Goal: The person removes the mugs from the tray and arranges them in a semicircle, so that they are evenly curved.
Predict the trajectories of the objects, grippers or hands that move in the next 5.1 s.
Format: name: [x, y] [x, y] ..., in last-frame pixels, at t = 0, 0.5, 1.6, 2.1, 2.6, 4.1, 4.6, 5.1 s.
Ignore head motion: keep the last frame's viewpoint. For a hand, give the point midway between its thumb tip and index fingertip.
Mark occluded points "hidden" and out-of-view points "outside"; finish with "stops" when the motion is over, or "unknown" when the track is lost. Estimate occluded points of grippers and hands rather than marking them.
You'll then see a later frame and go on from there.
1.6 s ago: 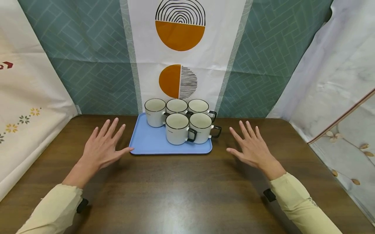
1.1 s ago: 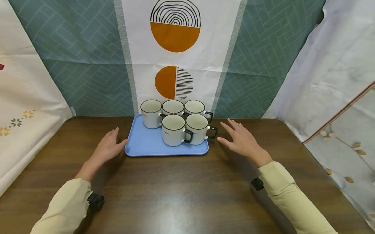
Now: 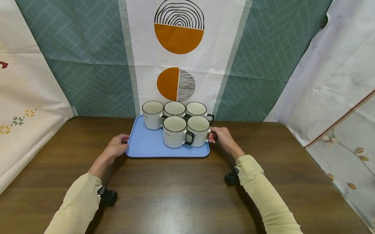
white mug with black handle: [198, 131] [198, 131] [207, 122] [222, 106] [232, 109] [231, 118] stops
right hand: [208, 132] [211, 133] [223, 122] [238, 109] [245, 112] [243, 120] [245, 109] [218, 117]

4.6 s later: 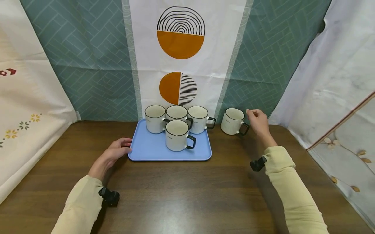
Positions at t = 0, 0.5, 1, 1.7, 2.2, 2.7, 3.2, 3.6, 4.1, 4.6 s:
white mug with black handle: [177, 135] [177, 135] [177, 135] [177, 135] [176, 136] [177, 137] [182, 135] [198, 118] [234, 99] [263, 104]
right hand: [246, 112] [219, 120] [194, 134] [183, 143] [185, 140] [187, 140] [194, 137] [212, 121] [247, 104] [274, 108]

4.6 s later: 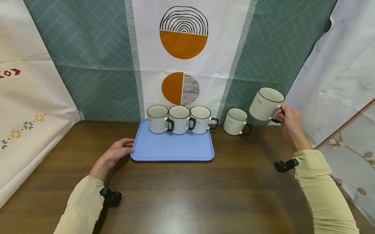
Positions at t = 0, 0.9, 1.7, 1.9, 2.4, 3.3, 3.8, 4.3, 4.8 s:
white mug with black handle: [267, 104] [260, 127] [256, 127] stops
right hand: [278, 108] [271, 128] [267, 130] [266, 131] [271, 125] [228, 115] [214, 117] [208, 123] [208, 122]

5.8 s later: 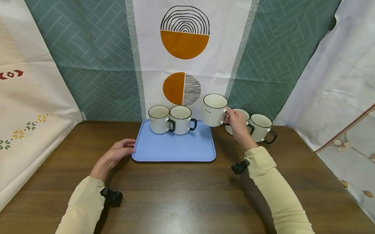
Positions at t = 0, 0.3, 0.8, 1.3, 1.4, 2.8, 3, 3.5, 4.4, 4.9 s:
white mug with black handle: [214, 110] [229, 104] [264, 104] [288, 113] [291, 114] [282, 138] [281, 140] [279, 143] [274, 144] [273, 144]
right hand: [226, 113] [243, 108] [281, 108] [306, 119] [310, 120] [297, 144] [296, 147] [295, 151] [292, 152] [291, 150]

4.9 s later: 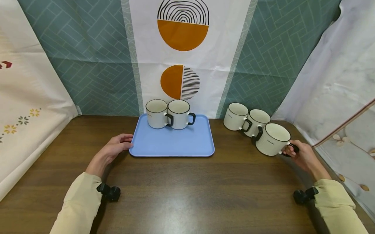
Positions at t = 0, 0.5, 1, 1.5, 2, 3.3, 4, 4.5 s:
white mug with black handle: [179, 114] [179, 114] [179, 114] [179, 114] [179, 114] [179, 115] [179, 116] [189, 117]
right hand: [290, 146] [287, 144] [293, 126] [259, 107] [215, 111] [187, 116] [192, 116] [202, 115]

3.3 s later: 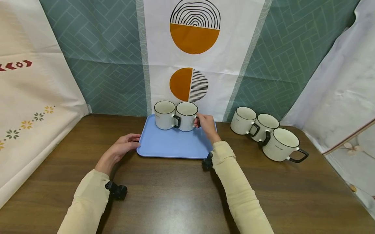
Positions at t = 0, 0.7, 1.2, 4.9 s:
white mug with black handle: [186, 116] [187, 117] [197, 119] [286, 165]
right hand: [195, 118] [200, 118] [209, 118] [308, 166]

